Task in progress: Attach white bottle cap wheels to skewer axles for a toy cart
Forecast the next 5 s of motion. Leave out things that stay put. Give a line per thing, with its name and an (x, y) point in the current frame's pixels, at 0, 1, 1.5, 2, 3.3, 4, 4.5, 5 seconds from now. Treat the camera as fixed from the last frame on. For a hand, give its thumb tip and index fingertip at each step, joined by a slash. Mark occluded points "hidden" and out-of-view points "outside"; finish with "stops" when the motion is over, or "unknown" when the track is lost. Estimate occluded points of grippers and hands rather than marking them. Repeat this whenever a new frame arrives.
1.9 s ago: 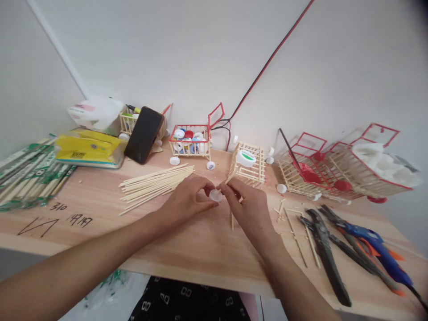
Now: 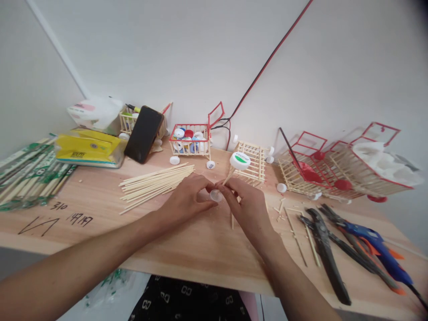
right hand: (222, 186)/(224, 197) (222, 185)/(226, 197) (222, 185)/(224, 196) (223, 184)/(222, 190) (224, 183)/(219, 189) (223, 184)/(221, 194) stops

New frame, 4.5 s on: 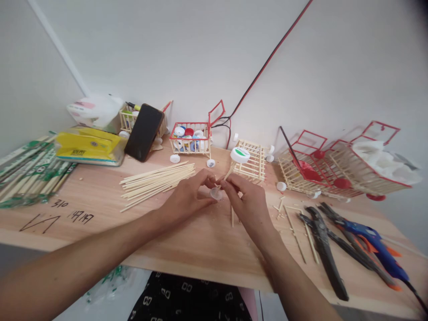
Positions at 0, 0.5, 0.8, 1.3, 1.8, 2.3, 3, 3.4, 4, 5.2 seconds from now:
skewer axle with two white bottle cap wheels: (229, 173) (228, 174) (228, 174) (228, 174) (228, 173) (229, 173) (230, 173) (232, 172) (230, 173) (240, 170)
right hand: (223, 182)/(221, 192) (222, 182)/(222, 193) (223, 182)/(221, 193) (223, 183)/(221, 193) (224, 182)/(221, 192) (225, 181)/(222, 190) (225, 181)/(221, 189) (227, 181)/(223, 191) (225, 181)/(222, 191) (233, 174)/(225, 182)

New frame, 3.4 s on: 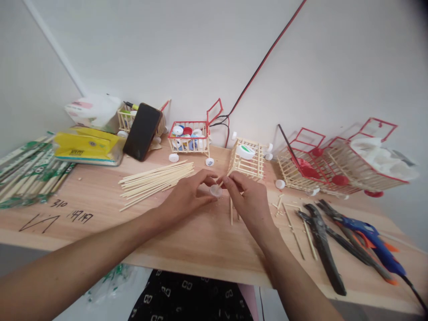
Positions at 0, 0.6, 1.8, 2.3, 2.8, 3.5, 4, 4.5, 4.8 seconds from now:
skewer axle with two white bottle cap wheels: (231, 170) (229, 171) (238, 168) (246, 166) (250, 166) (259, 163) (251, 166) (244, 166) (243, 166)
left hand: (217, 198)/(221, 179) (216, 198)/(221, 180) (220, 202)/(219, 179) (200, 166)/(195, 179) (192, 163)/(192, 171) (241, 189)/(230, 168) (236, 194)/(231, 181) (235, 194)/(232, 186) (234, 195)/(232, 186)
right hand: (225, 179)/(222, 189) (223, 179)/(220, 189) (231, 172)/(224, 180) (241, 169)/(231, 176) (245, 168)/(235, 176) (253, 165)/(244, 175) (247, 173)/(239, 181) (244, 176)/(240, 190) (242, 176)/(240, 189)

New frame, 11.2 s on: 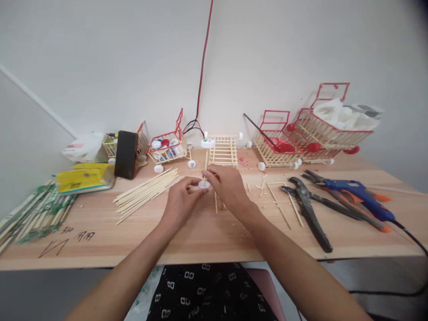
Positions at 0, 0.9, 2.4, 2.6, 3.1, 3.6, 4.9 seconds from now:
skewer axle with two white bottle cap wheels: (206, 164) (220, 156) (216, 156) (216, 156) (213, 157) (225, 154) hidden
left hand: (206, 189)/(204, 184) (204, 181)/(203, 177) (196, 178)/(204, 178) (196, 177)/(205, 177) (192, 174)/(197, 174) (196, 178)/(195, 173) (222, 147)/(220, 154)
right hand: (204, 172)/(209, 183) (215, 156)/(211, 165) (209, 162)/(201, 166) (208, 162)/(201, 166) (209, 164)/(204, 172) (225, 161)/(232, 171) (228, 150)/(230, 153)

